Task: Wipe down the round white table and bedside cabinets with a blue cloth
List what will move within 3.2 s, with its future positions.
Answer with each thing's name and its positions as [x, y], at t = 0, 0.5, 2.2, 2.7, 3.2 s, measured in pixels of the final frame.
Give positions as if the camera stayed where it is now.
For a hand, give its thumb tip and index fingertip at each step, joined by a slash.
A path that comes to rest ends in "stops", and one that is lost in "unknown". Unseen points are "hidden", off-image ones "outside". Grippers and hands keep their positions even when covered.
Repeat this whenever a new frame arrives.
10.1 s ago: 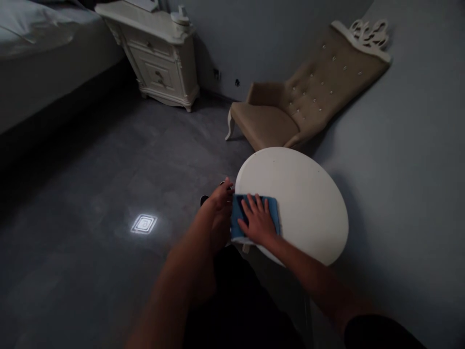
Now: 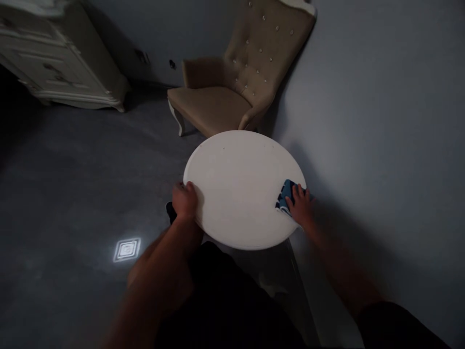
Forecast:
folded blue cloth: [291, 198] [263, 202] [286, 217] [216, 216] [273, 214]
left hand: [189, 183]/[185, 182] [215, 191]/[213, 179] unknown
right hand: [287, 196]/[292, 187] [247, 200]/[254, 185] [278, 216]/[278, 200] [197, 221]/[203, 200] [259, 214]/[261, 199]

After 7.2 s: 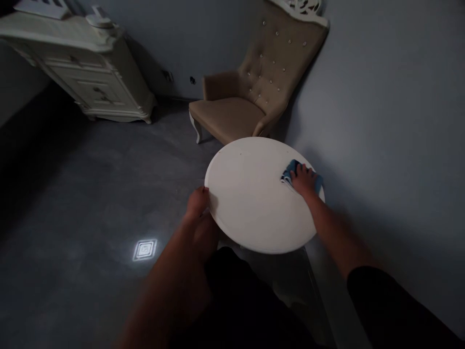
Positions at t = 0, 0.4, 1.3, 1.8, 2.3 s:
folded blue cloth: [301, 177] [219, 167] [289, 160] [218, 156] [300, 159]
left hand: [206, 189]/[210, 193] [205, 188]/[208, 191] [213, 180]/[209, 185] stops
right hand: [290, 172]/[297, 165] [203, 165]/[208, 154] [279, 153]/[287, 149] [204, 155]/[207, 146] [299, 152]/[303, 151]

